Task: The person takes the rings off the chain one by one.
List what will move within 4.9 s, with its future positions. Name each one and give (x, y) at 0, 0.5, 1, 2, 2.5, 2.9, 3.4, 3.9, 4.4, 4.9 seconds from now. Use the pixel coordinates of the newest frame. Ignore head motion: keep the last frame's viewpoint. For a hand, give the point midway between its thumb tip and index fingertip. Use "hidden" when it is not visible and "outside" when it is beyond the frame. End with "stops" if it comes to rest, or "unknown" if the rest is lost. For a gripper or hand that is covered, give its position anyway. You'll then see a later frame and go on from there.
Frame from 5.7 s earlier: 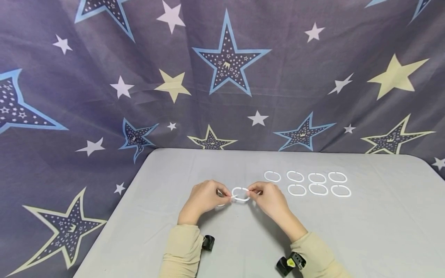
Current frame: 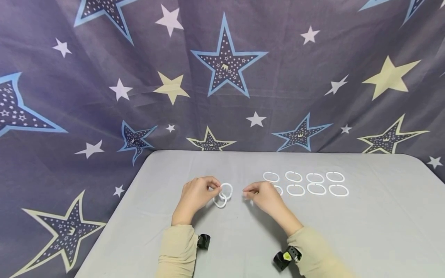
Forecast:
white plastic ring: (220, 200) (219, 199) (220, 199) (220, 199) (221, 200) (223, 197) stops
right hand: (239, 192) (226, 194) (225, 193) (225, 194) (225, 193) (227, 189) (228, 185) (229, 183) (228, 185) (228, 188)

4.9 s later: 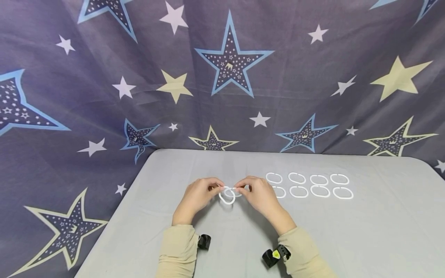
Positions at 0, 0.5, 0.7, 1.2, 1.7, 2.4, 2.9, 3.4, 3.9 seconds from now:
white plastic ring: (234, 192) (235, 197) (236, 197) (240, 189) (249, 180) (252, 180) (255, 178) stops
white plastic ring: (227, 195) (229, 197) (230, 197) (229, 192) (231, 192) (232, 190) (232, 187) (236, 186) (249, 185)
left hand: (220, 188) (221, 190) (222, 189) (221, 186) (221, 186) (222, 185) (222, 184) (225, 183) (238, 182)
right hand: (230, 189) (231, 190) (232, 190) (237, 183) (248, 175) (250, 175) (254, 173) (256, 171) (264, 172)

